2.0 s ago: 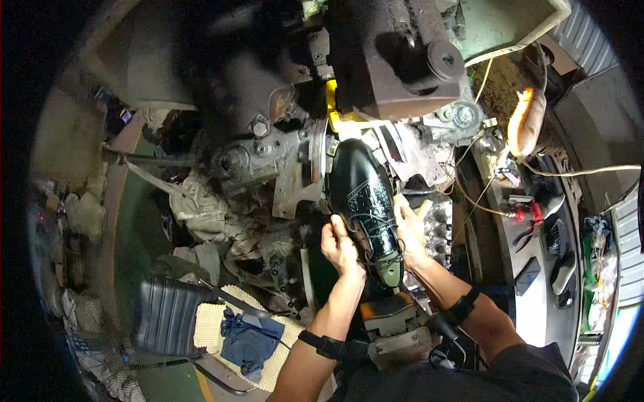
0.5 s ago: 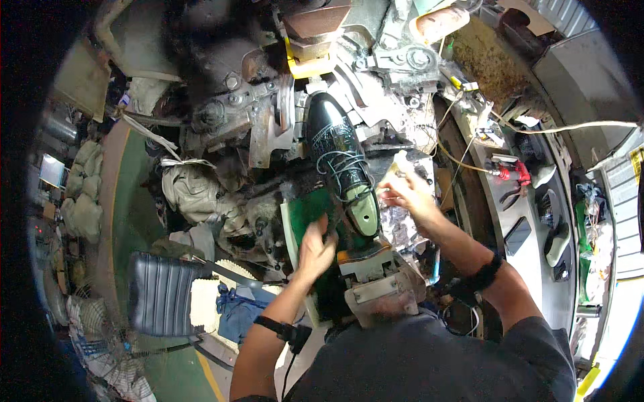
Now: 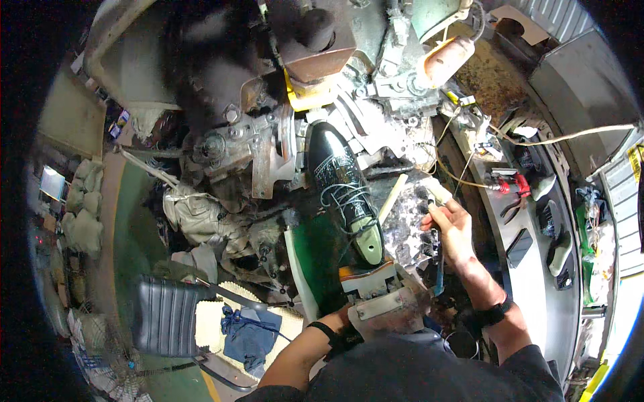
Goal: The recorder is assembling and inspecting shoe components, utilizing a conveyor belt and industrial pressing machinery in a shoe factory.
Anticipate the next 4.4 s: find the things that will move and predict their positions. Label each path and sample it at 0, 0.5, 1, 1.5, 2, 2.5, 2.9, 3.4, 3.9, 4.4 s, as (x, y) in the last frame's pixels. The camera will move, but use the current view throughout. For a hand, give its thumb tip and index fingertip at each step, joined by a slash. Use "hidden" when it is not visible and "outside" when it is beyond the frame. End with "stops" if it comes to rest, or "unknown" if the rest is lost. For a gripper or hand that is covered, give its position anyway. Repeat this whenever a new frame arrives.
black lace-up shoe on a last: (342, 191) (342, 191) (342, 191) (342, 191) hidden hidden hidden hidden hidden (538, 296)
black lace-up shoe on a last: hidden (329, 311) (230, 370) (454, 344) (546, 342) (557, 341) (555, 348) (548, 388) stops
left hand: (395, 326)/(408, 308) (334, 320)/(323, 285) outside/(145, 391) (319, 372)/(323, 349) (500, 329)/(520, 282) (524, 324)/(546, 303) (504, 276)/(512, 255) (326, 202)/(281, 193) (312, 191)/(290, 178) (509, 276)/(513, 278)
right hand: (432, 207)/(429, 195) (428, 218)/(422, 211) (370, 284)/(349, 263) (540, 319)/(521, 290) (565, 359)/(573, 335) (570, 363)/(577, 342) (568, 364)/(574, 360) (543, 365)/(552, 366) (522, 314)/(526, 308) (558, 305)/(563, 281)

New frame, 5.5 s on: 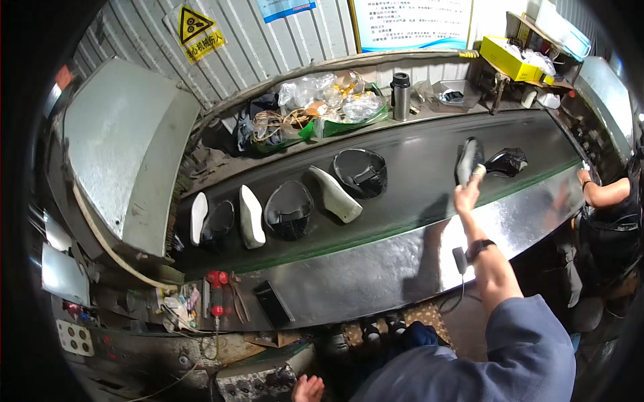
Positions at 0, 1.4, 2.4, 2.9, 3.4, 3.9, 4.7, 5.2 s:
black leather shoe upper: (360, 173) (449, 283) (441, 257) (441, 257) (444, 241) (457, 255) (388, 288) (389, 283)
pale green shoe last with white insole: (335, 196) (343, 188) (361, 282) (361, 282) (372, 261) (374, 261) (377, 271) (397, 296)
left hand: (306, 380)/(307, 374) (351, 220)/(328, 199) (255, 193)/(249, 191) (246, 138)/(242, 138) (390, 270)/(362, 246) (351, 292)/(341, 266) (363, 251)/(374, 257) (360, 247)/(357, 252)
right hand: (463, 184)/(480, 167) (482, 308)/(475, 298) outside/(252, 399) (276, 289)/(283, 251) (453, 285)/(458, 267) (471, 281)/(484, 253) (423, 331)/(424, 318) (403, 325)/(420, 288)

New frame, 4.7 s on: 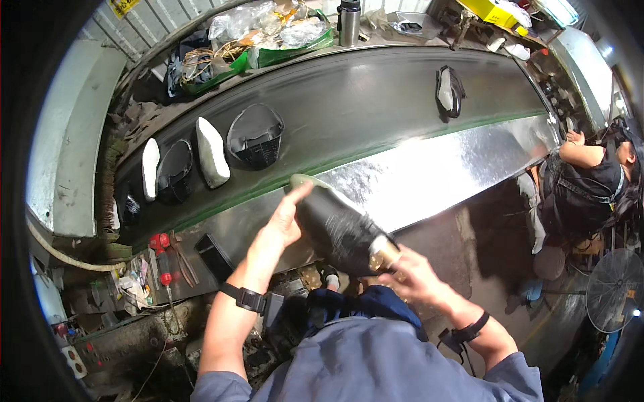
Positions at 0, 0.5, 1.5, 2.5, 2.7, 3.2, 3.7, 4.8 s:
black leather shoe upper: (340, 229) (342, 222) (279, 320) outside outside outside outside outside
pale green shoe last with white insole: (327, 209) (352, 236) (312, 317) outside outside outside outside outside
left hand: (309, 186)/(323, 192) (307, 182)/(304, 188) (226, 284)/(222, 291) outside outside outside outside outside
right hand: (385, 277)/(385, 263) (362, 270)/(379, 227) (284, 288)/(276, 268) outside outside outside outside outside

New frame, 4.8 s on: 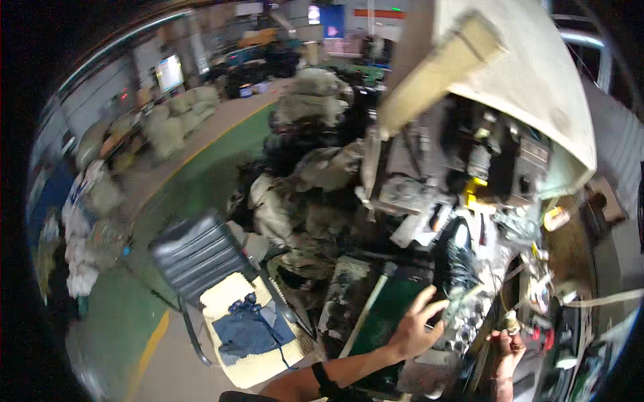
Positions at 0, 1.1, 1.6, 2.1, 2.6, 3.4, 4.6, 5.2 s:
pale green shoe last with white insole: (552, 400) (552, 400) (552, 400) (552, 400) (552, 400) outside outside outside

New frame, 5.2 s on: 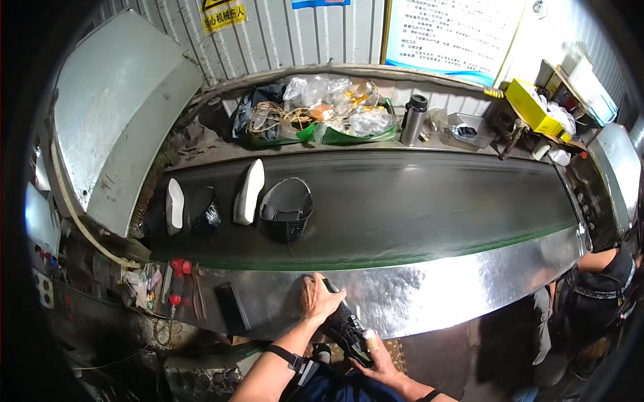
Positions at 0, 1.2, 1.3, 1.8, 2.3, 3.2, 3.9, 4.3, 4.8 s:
black leather shoe upper: (340, 322) outside outside outside outside outside hidden hidden hidden
pale green shoe last with white insole: (354, 346) outside outside outside outside outside outside outside outside
right hand: (354, 360)/(367, 334) outside outside outside outside outside outside outside outside

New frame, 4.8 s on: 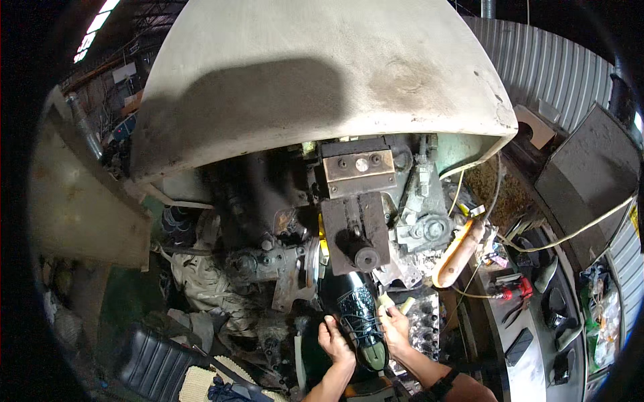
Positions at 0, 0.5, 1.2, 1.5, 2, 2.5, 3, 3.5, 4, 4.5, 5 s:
black leather shoe upper: (354, 312) (353, 318) (366, 326) (366, 326) (366, 326) hidden hidden hidden hidden hidden hidden
black leather shoe upper: (563, 364) (563, 364) (563, 364) (563, 364) (563, 364) (563, 364) (563, 364) (563, 364) (572, 394) outside hidden
pale green shoe last with white insole: (567, 337) (567, 337) (567, 337) (567, 337) (567, 337) (567, 337) (567, 337) (567, 337) (567, 337) (563, 343) (551, 384)
left hand: (328, 317)/(337, 326) (327, 323)/(337, 331) (339, 396)/(338, 386) outside/(266, 397) (374, 365)/(391, 345) (530, 367)/(528, 367) (517, 394)/(515, 389) unknown
right hand: (379, 306)/(378, 301) (380, 314)/(375, 311) (404, 333)/(406, 317) (397, 376)/(396, 363) outside outside unknown

